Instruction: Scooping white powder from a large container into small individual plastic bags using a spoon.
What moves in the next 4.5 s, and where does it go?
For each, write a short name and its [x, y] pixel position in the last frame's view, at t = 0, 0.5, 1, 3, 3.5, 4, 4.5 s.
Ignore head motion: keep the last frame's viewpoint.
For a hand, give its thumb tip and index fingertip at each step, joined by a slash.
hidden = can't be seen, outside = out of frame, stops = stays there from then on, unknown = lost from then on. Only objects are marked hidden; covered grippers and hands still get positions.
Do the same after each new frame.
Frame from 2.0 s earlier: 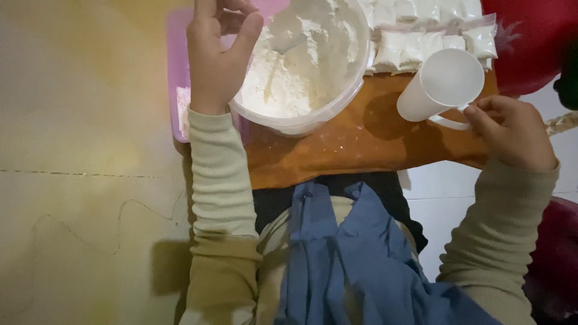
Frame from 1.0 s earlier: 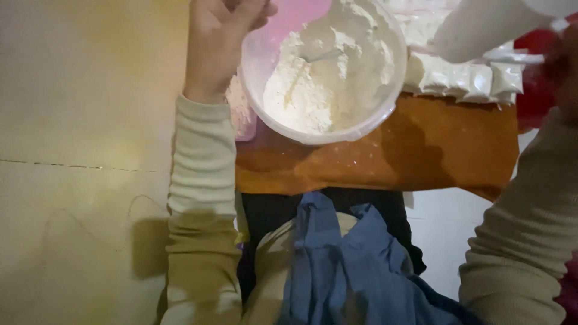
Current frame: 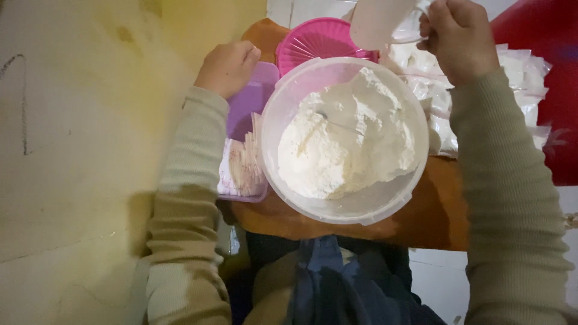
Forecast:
translucent white plastic mug: [379, 20] [324, 28] [293, 37] hidden hidden hidden hidden
left hand: [254, 51]/[250, 63] [262, 35]/[245, 3] [276, 35]/[270, 15] [181, 99]/[171, 108] [196, 90]/[193, 93] [256, 107]/[254, 103] [251, 109]/[253, 103]
right hand: [436, 5]/[423, 21] [367, 13]/[362, 32] [332, 19]/[327, 34] [442, 51]/[439, 57] unknown

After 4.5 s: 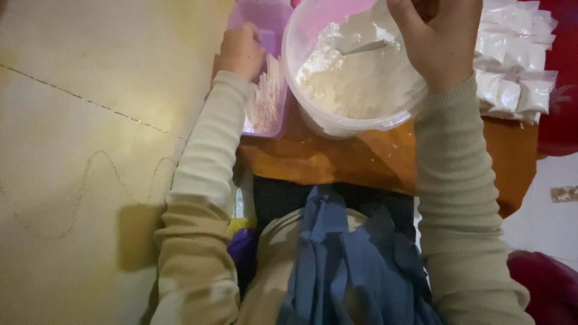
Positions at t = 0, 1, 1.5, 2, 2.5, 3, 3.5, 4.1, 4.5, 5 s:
small clear plastic zip bag: hidden hidden [260, 54] [251, 33] [368, 17] [370, 33] [366, 32] [360, 37] [356, 36] [360, 30]
left hand: [255, 48]/[258, 43] [250, 53]/[250, 36] [251, 50]/[247, 40] [233, 22]/[227, 4] [355, 3]/outside [354, 24]/[354, 1] [352, 21]/outside [355, 26]/[352, 4] [349, 18]/[339, 13] [390, 67]/outside
right hand: outside [390, 7]/[402, 1] [389, 6]/[400, 1] outside [394, 15]/[396, 10] [395, 17]/[398, 15] [388, 27]/[401, 9] [373, 38]/[376, 20] [368, 40]/[371, 45] [378, 33]/[370, 36]

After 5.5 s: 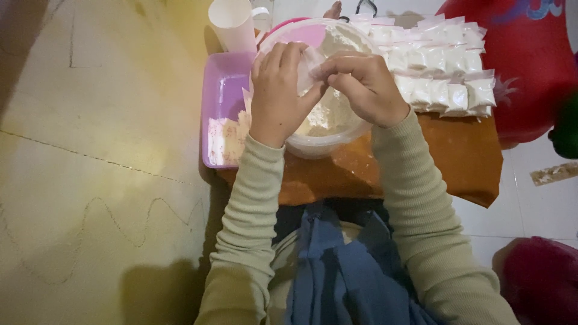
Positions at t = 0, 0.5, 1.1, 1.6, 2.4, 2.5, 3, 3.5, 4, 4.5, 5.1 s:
long metal spoon: hidden hidden hidden hidden hidden hidden hidden hidden [332, 78] [325, 87] [318, 97]
left hand: [325, 80]/[307, 50] [324, 84]/[306, 62] [327, 87]/[306, 61] [332, 90]/[306, 60] [328, 72]/[301, 52] [328, 72]/[300, 52] [328, 72]/[299, 56] [326, 72]/[299, 55] [326, 71]/[299, 54] [324, 71]/[297, 57] [324, 71]/[297, 66]
right hand: [337, 82]/[317, 75] [326, 88]/[317, 84] [320, 91]/[323, 88] [317, 95]/[321, 89] [328, 61]/[330, 53] [327, 58]/[330, 56] [329, 75]/[334, 62] [332, 85]/[329, 78] [327, 82]/[326, 78] [326, 80]/[323, 77] [328, 95]/[330, 91]

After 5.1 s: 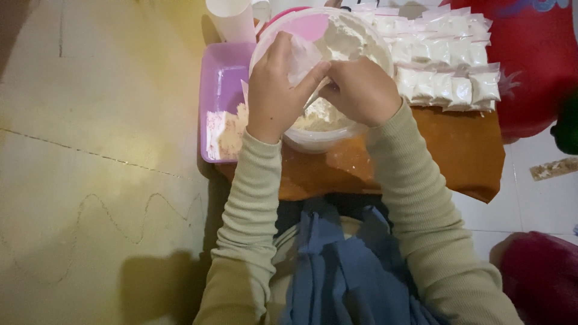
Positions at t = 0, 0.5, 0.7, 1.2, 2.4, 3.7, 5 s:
small clear plastic zip bag: [304, 60] [302, 61] [292, 56] [281, 55] [288, 59] [290, 59] [317, 74]
long metal spoon: [320, 90] [326, 66] [330, 54] [320, 74] [335, 68] [338, 58] [412, 42]
left hand: [327, 63]/[298, 58] [326, 64]/[297, 58] [320, 58]/[295, 53] [312, 57]/[290, 46] [316, 64]/[290, 62] [319, 63]/[292, 56] [332, 88]/[308, 57]
right hand: [330, 89]/[332, 84] [332, 65]/[329, 62] [343, 49]/[339, 41] [334, 61]/[332, 54] [353, 47]/[362, 47] [346, 47]/[358, 46] [474, 24]/[484, 14]

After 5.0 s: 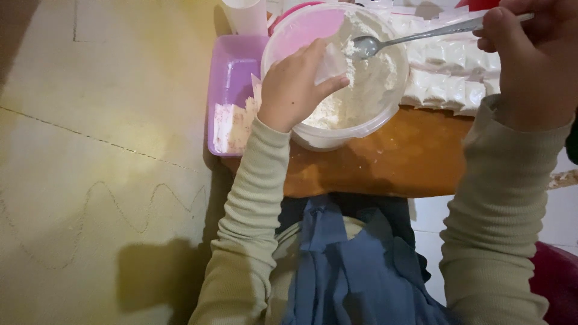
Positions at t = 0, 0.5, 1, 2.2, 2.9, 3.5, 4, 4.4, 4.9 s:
small clear plastic zip bag: [331, 63] [328, 66] [317, 42] [308, 38] [311, 38] [313, 39] [327, 54] [327, 57] [302, 40]
long metal spoon: [432, 33] [395, 58] [427, 25] [351, 48] [348, 43] [360, 35] [420, 12] [390, 48] [373, 42]
left hand: [345, 79]/[323, 45] [344, 81]/[327, 45] [341, 48]/[311, 44] [335, 42]/[305, 48] [337, 42]/[308, 47] [337, 45]/[307, 52] [343, 61]/[314, 52] [348, 67]/[318, 55] [325, 44]/[302, 48]
right hand: [498, 17]/[510, 6] [426, 48]/[441, 50] [467, 21]/[480, 21] [362, 35]/[371, 36] [356, 39]/[366, 36] [380, 24]/[387, 23] outside [425, 31]/[447, 35] [403, 26]/[414, 23]

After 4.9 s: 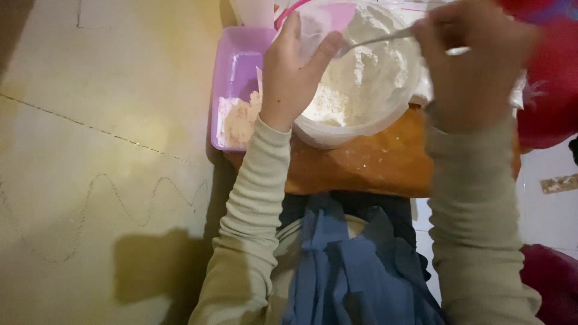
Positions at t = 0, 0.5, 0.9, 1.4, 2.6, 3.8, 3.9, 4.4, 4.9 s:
small clear plastic zip bag: [313, 34] [314, 31] [314, 33] [314, 34] [335, 48] [320, 36] stops
long metal spoon: [387, 38] [352, 54] [350, 54] [350, 52] [416, 22] [390, 43] [367, 48] [355, 54] [353, 52]
left hand: [338, 38]/[313, 42] [340, 36]/[315, 35] [339, 38]/[317, 32] [339, 38]/[317, 33] [350, 56]/[320, 51] [347, 42]/[315, 12] [345, 41]/[317, 13] [343, 38]/[318, 7] [343, 38]/outside
right hand: [419, 21]/[431, 19] [367, 44]/[376, 44] [364, 45]/[373, 43] [363, 46]/[371, 41] [464, 19]/[475, 13] [416, 35]/[425, 27] [387, 41]/[394, 33] [369, 45]/[377, 46] [365, 47]/[373, 46]

